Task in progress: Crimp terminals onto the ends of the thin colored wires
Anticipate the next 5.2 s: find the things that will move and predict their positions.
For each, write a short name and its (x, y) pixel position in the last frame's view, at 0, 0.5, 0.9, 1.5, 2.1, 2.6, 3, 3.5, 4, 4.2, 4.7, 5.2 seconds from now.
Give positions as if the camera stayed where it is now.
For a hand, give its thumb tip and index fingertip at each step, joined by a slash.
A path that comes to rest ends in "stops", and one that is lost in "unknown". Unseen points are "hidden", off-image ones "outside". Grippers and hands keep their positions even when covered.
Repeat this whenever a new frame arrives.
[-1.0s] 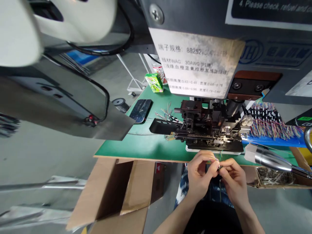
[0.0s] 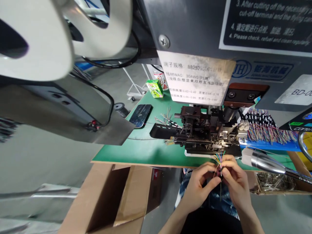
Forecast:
short cable with colored wire ends: (220, 171) (220, 169) (218, 165) (217, 162) (215, 161) (217, 161) (217, 161) (216, 160) stops
left hand: (223, 179)/(222, 177) (223, 183)/(221, 181) (223, 172)/(220, 174) (222, 164)/(223, 167) (220, 168)/(220, 172) (223, 168)/(221, 170) (221, 168)/(219, 171) (220, 167)/(219, 170) (216, 174)/(214, 177) (217, 170)/(214, 174) (217, 164)/(216, 170) (215, 168)/(214, 172)
right hand: (222, 168)/(219, 168) (224, 161)/(221, 157) (219, 157)/(218, 156) (218, 150)/(215, 149) (217, 153)/(215, 152) (218, 152)/(216, 151) (217, 152)/(213, 150) (217, 152)/(213, 149) (216, 156)/(216, 156) (217, 154)/(217, 152) (216, 152)/(214, 150) (216, 153)/(213, 152)

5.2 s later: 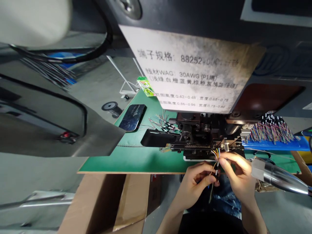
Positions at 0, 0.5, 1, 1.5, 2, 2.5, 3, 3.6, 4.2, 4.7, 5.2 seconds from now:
short cable with colored wire ends: (217, 168) (217, 169) (217, 167) (216, 173) (215, 169) (215, 174) (216, 168) stops
left hand: (219, 178)/(218, 179) (220, 179)/(217, 180) (221, 176)/(219, 179) (217, 185)/(215, 185) (218, 176)/(217, 177) (214, 187)/(214, 186) (218, 174)/(217, 178) (217, 174)/(216, 177) (217, 177)/(216, 179) (217, 172)/(216, 176) (215, 178)/(215, 181)
right hand: (219, 159)/(216, 158) (219, 159)/(218, 159) (218, 158)/(217, 155) (219, 163)/(219, 164) (218, 158)/(217, 155) (218, 164)/(217, 168) (219, 159)/(218, 157) (219, 157)/(216, 155) (220, 161)/(219, 161) (219, 157)/(217, 155) (219, 161)/(217, 161)

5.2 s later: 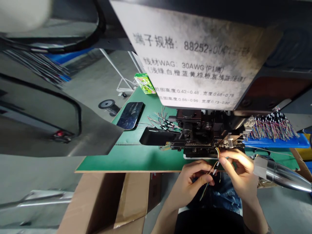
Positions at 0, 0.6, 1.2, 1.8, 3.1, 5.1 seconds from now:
short cable with colored wire ends: (215, 168) (216, 165) (215, 166) (214, 166) (213, 166) (311, 158)
left hand: (215, 176)/(216, 178) (213, 170)/(216, 174) stops
right hand: (220, 159)/(217, 159) (219, 157)/(217, 157) (219, 156)/(217, 155) (219, 156)/(218, 155) (219, 156)/(216, 155) (309, 162)/(311, 156)

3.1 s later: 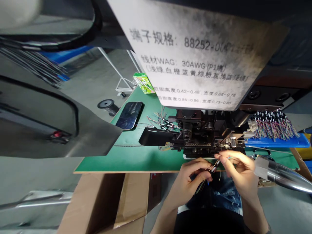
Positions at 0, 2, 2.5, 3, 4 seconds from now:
short cable with colored wire ends: (214, 166) (311, 158) (274, 121) hidden hidden
black scissors: (262, 153) (262, 153) (262, 153) (262, 153) (265, 176)
right hand: (219, 156)/(216, 155) (309, 162)/(311, 156) (273, 119)/(272, 121) (289, 139)/(286, 143) (258, 156)/(242, 153)

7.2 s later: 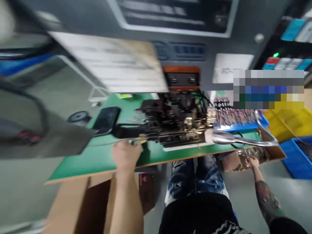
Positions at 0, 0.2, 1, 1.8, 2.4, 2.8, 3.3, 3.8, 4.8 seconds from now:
short cable with colored wire ends: hidden (125, 150) (156, 180) (191, 160) (194, 159) (191, 162) stops
left hand: (139, 141)/(134, 143) (127, 147)/(129, 145) (147, 191)/(149, 175) (187, 152)/(186, 156) (190, 156)/(192, 157) (190, 158)/(187, 162) (187, 152)/(182, 157) (189, 156)/(186, 161) (189, 156)/(185, 161)

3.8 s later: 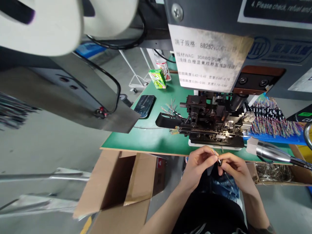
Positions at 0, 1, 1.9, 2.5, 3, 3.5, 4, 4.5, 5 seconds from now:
short cable with colored wire ends: (219, 162) (217, 161) (220, 160) (222, 154) (221, 153) (219, 151) (220, 150) (219, 153) (219, 150)
left hand: (220, 156)/(215, 160) (219, 156)/(213, 160) (218, 155)/(217, 162) (224, 164)/(221, 160) (226, 165)/(221, 165) (227, 160)/(222, 160) (228, 158)/(223, 158) (225, 163)/(221, 164) (223, 156)/(222, 158)
right hand: (221, 163)/(215, 163) (214, 165)/(213, 161) (218, 164)/(216, 158) (222, 157)/(221, 153) (224, 149)/(226, 145) (220, 145)/(219, 142) (219, 141)/(217, 141) (220, 148)/(219, 150) (220, 143)/(217, 141)

